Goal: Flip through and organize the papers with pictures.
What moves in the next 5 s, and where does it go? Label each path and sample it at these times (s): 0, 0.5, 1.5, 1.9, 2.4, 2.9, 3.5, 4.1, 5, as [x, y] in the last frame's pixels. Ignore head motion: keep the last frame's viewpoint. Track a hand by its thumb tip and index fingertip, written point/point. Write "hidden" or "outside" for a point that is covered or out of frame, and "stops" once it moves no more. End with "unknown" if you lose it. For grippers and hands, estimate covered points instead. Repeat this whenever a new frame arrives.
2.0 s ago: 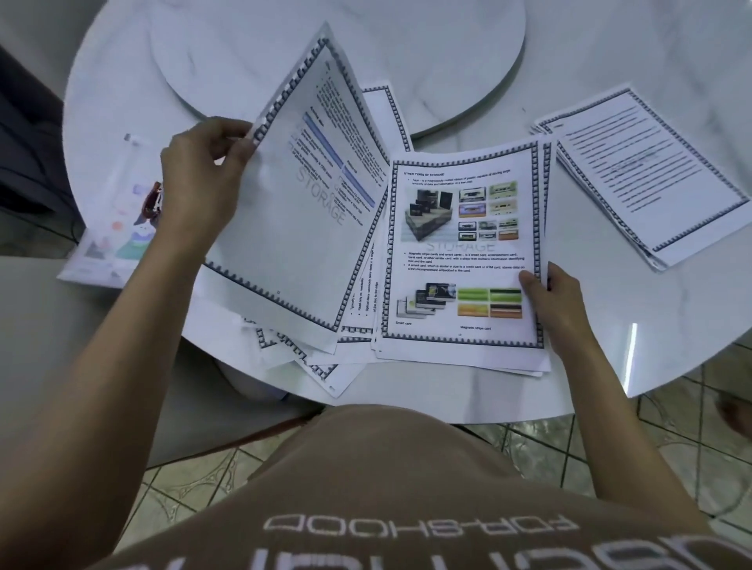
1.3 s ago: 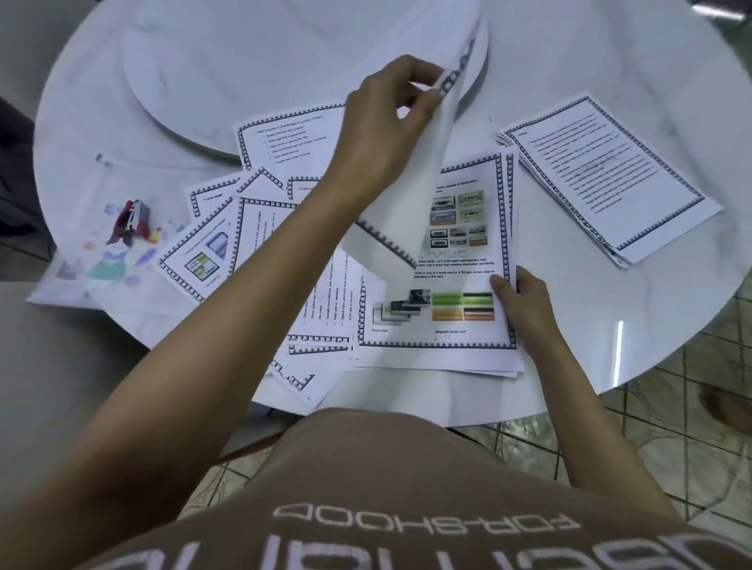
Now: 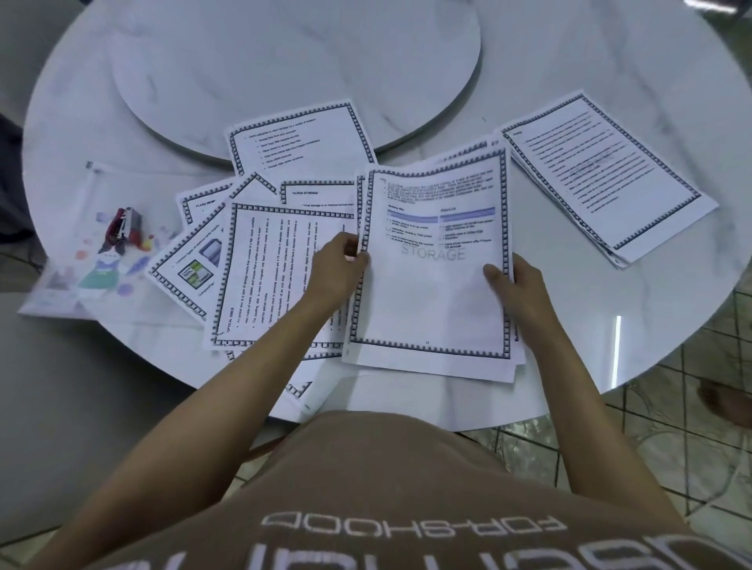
sheet with blue table: [432, 264] [456, 182] [481, 221] [476, 241] [514, 261] [585, 247] stops
paper stack with cassette pictures: [452, 155] [524, 17] hidden hidden hidden hidden hidden hidden hidden
optical discs text sheet: [288, 276] [288, 276] [288, 276] [288, 276] [288, 276] [288, 276] [294, 292] [175, 264] [499, 239]
left hand: [363, 245]/[358, 236] [381, 207]/[373, 208] [346, 263]/[352, 254] [325, 274]/[331, 265] [266, 272]/[270, 261] [232, 278]/[236, 263] [233, 275]/[218, 257] [193, 204]/[190, 202] [278, 256]/[270, 252]
right hand: [487, 264]/[479, 253] [516, 216]/[514, 203] [521, 255]/[526, 242] [518, 268]/[523, 257] [567, 279]/[572, 270] [577, 254]/[600, 227] [376, 244]/[379, 203] [339, 215]/[342, 183] [556, 229]/[562, 246]

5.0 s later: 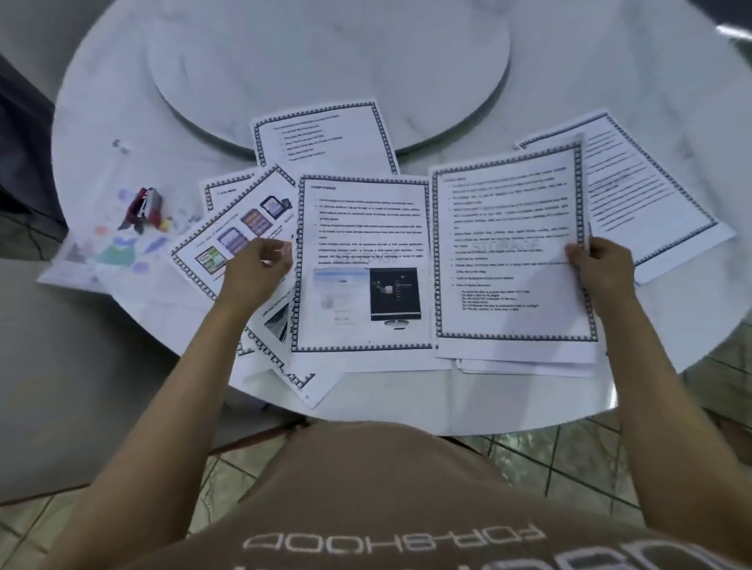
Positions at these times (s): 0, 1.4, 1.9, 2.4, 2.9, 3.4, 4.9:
optical discs text sheet: [512, 249] [533, 271] stops
cloud storage sheet with screenshots: [364, 268] [318, 232] [269, 221] [439, 234] [453, 242] [457, 236] [409, 232]
sheet with memory card pictures: [247, 235] [247, 235] [247, 235] [247, 235] [288, 275] [248, 263] [255, 271]
left hand: [293, 247]/[285, 243] [269, 221]/[267, 220] [216, 217]/[216, 213] [194, 267]/[195, 260] [207, 274]/[192, 273] [147, 244]/[148, 240] [186, 276]/[176, 253]
right hand: [570, 245]/[574, 262] [426, 245]/[444, 224] [394, 212]/[391, 227] [506, 218]/[508, 237] [517, 227]/[519, 244] [523, 224]/[526, 243] [474, 225]/[469, 239]

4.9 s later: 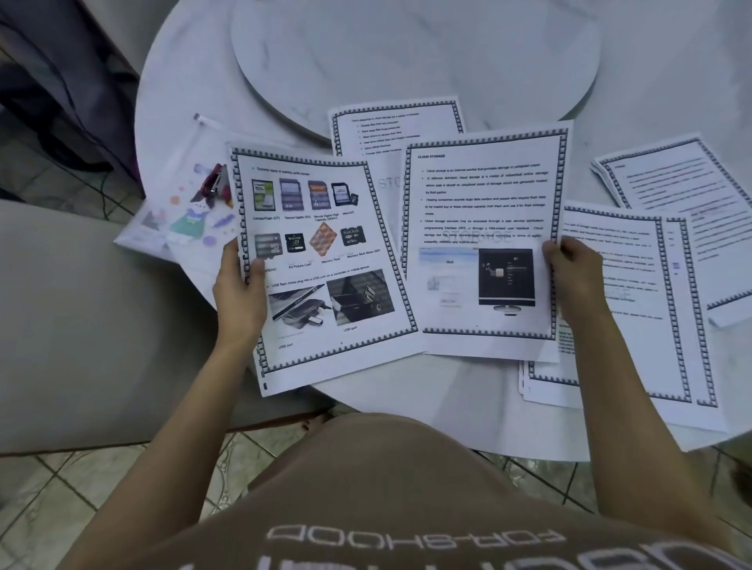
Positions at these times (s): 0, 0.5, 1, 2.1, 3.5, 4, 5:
cloud storage sheet with screenshots: [484, 241] [450, 243] [441, 321] hidden hidden hidden hidden
sheet with memory card pictures: [323, 261] [331, 249] [344, 279] [290, 259] [306, 260] [275, 271] [183, 276]
sheet with short bullet list: [388, 147] [388, 147] [388, 147] [399, 172] hidden hidden hidden
flash memory text sheet: [296, 177] [296, 177] [296, 177] [296, 177] [296, 177] [380, 244] [362, 248]
left hand: [257, 257]/[249, 233] [260, 244]/[265, 227] [275, 256]/[282, 250] [219, 249]/[221, 245] [233, 262]/[228, 254] [207, 262]/[205, 256] [108, 273]/[105, 266]
right hand: [547, 241]/[537, 255] [478, 240]/[467, 242] [419, 256]/[407, 263] [464, 190]/[470, 189] [392, 239]/[373, 253] [411, 226]/[412, 220] [430, 231]/[426, 231]

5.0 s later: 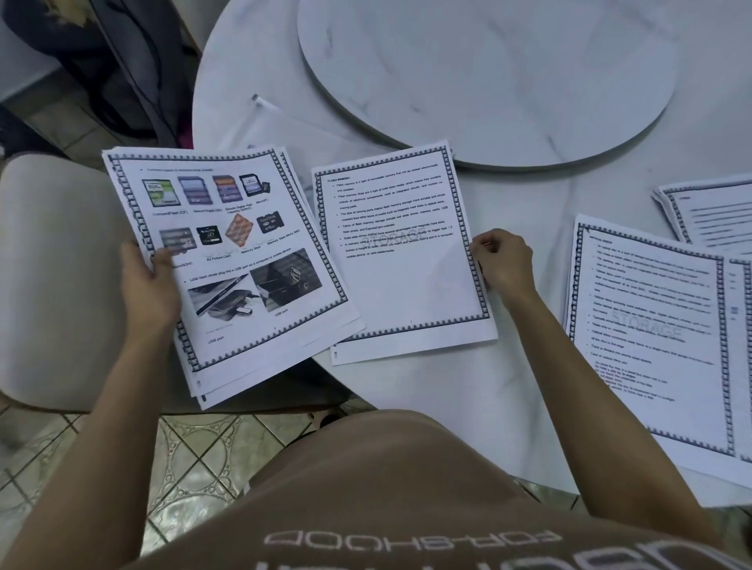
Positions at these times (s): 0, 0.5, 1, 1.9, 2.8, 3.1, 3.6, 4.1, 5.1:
optical discs text sheet: [649, 331] [649, 331] [649, 331] [649, 331] [649, 331] [649, 331] [649, 331] [649, 331] [669, 359]
sheet with memory card pictures: [233, 259] [252, 251] [299, 249] [355, 286] hidden hidden hidden hidden hidden
flash memory text sheet: [402, 249] [439, 246] [537, 229] [460, 264] [351, 278] [258, 271] [323, 277] [406, 281] [455, 311]
left hand: [159, 245]/[156, 237] [187, 245]/[191, 238] [233, 236]/[232, 222] [330, 257]/[336, 245] [295, 253]/[288, 232] [197, 261]/[184, 244] [264, 249]/[257, 231] [366, 246]/[362, 230] [426, 281]/[427, 267]
right hand: [477, 242]/[473, 241] [519, 242]/[514, 238] [626, 254]/[625, 244] [557, 282]/[552, 275] [514, 287]/[510, 284] [498, 281]/[492, 279] [595, 277]/[591, 272] [722, 355]/[730, 354] [747, 402]/[737, 399]

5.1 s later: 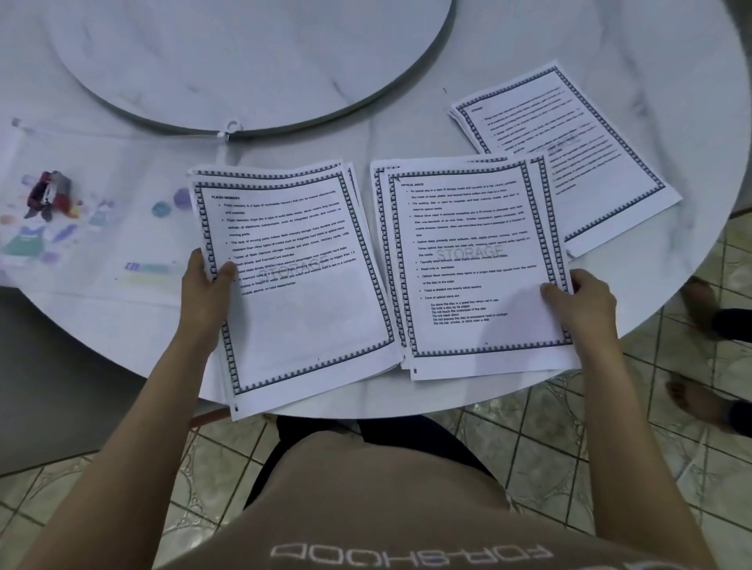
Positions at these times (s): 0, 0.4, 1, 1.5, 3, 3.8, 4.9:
optical discs text sheet: [476, 264] [463, 265] [460, 264] [471, 263] [462, 163] [293, 276] [240, 107]
left hand: [229, 261]/[227, 247] [228, 260]/[228, 245] [217, 255]/[215, 239] [218, 254]/[219, 239] [217, 255]/[218, 243] [220, 255]/[217, 246] [171, 144]/[131, 108]
right hand: [548, 282]/[546, 282] [525, 274]/[522, 277] [503, 281]/[558, 268] [508, 278]/[538, 268] [549, 180]/[539, 173] [357, 270]/[353, 262] [328, 135]/[326, 111]

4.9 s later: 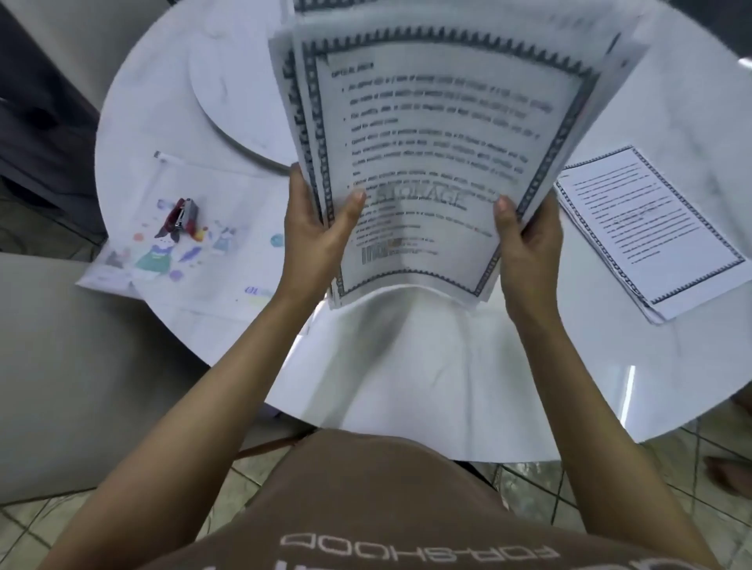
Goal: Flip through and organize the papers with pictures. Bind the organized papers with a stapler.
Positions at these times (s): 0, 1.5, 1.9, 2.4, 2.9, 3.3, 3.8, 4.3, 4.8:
optical discs text sheet: [429, 170] [436, 251] [440, 289] [434, 283] stops
small red stapler: [180, 219] [180, 219] [180, 219] [180, 219] [180, 219] [180, 219] [180, 219] [226, 216] [276, 213]
left hand: [358, 194]/[320, 161] [379, 282]/[370, 267] [384, 303]/[369, 294] [366, 279]/[368, 286] [354, 280]/[362, 275] [253, 277]/[265, 263] [164, 280]/[176, 270] [154, 280]/[168, 269] [215, 261]/[227, 253]
right hand: [499, 199]/[507, 181] [500, 285]/[500, 292] [504, 310]/[509, 303] [499, 281]/[496, 286] [507, 272]/[501, 259] [386, 238]/[380, 232] [202, 209]/[212, 204] [162, 225]/[186, 205] [264, 204]/[279, 214]

